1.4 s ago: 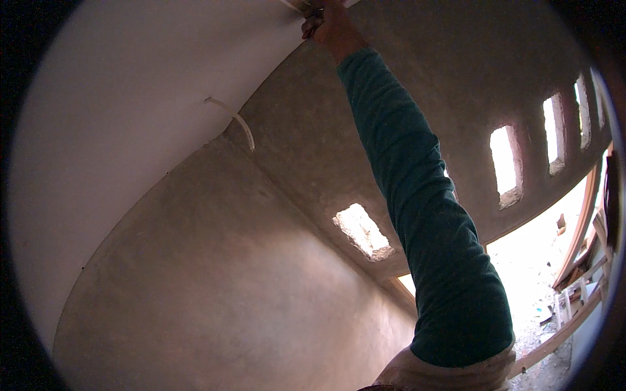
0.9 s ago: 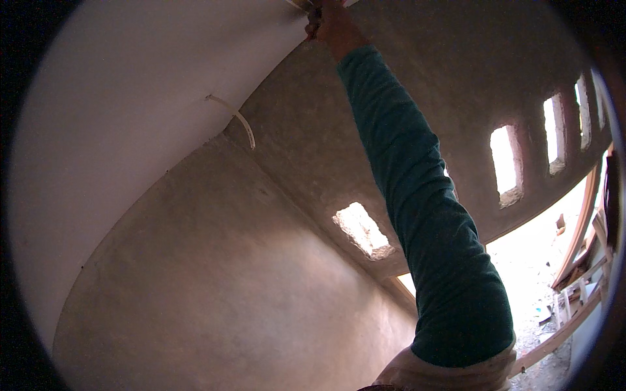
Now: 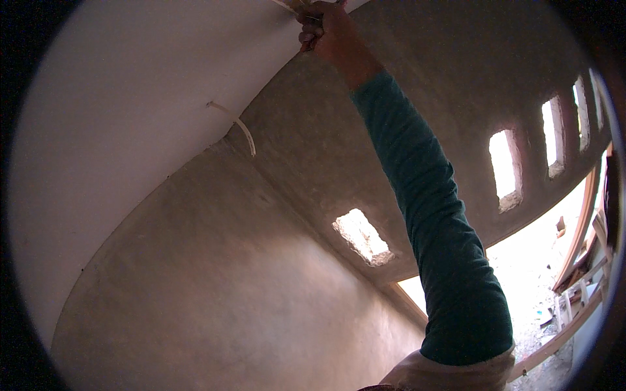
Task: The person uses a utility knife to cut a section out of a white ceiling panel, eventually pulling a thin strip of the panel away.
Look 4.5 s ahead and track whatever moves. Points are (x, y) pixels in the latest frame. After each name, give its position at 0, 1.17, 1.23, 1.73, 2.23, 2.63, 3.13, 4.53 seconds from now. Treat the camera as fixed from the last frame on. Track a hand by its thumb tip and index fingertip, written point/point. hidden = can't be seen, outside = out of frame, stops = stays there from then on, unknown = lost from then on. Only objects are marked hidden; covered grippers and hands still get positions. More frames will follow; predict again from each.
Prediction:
utility knife: (310, 17) hidden hidden hidden (487, 323) (526, 387) outside hidden

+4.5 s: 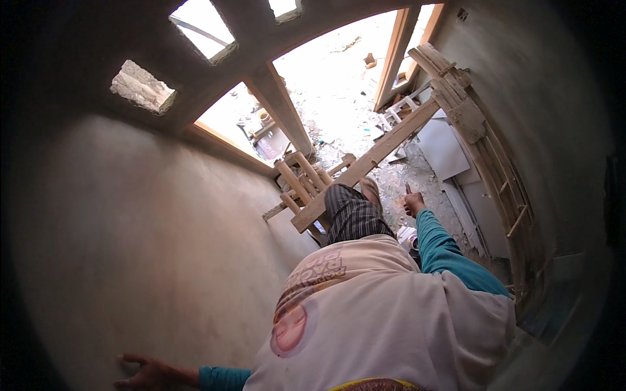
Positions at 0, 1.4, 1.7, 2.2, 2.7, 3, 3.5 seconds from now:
utility knife: (409, 191) (431, 215) (445, 249) (449, 258) (448, 271) (445, 280) (439, 284)
right hand: (405, 197)/(403, 193) (426, 220)/(425, 221) (440, 252)/(439, 254) (444, 263)/(443, 263) (442, 274)/(442, 275) (439, 281)/(437, 282) (433, 285)/(430, 285)

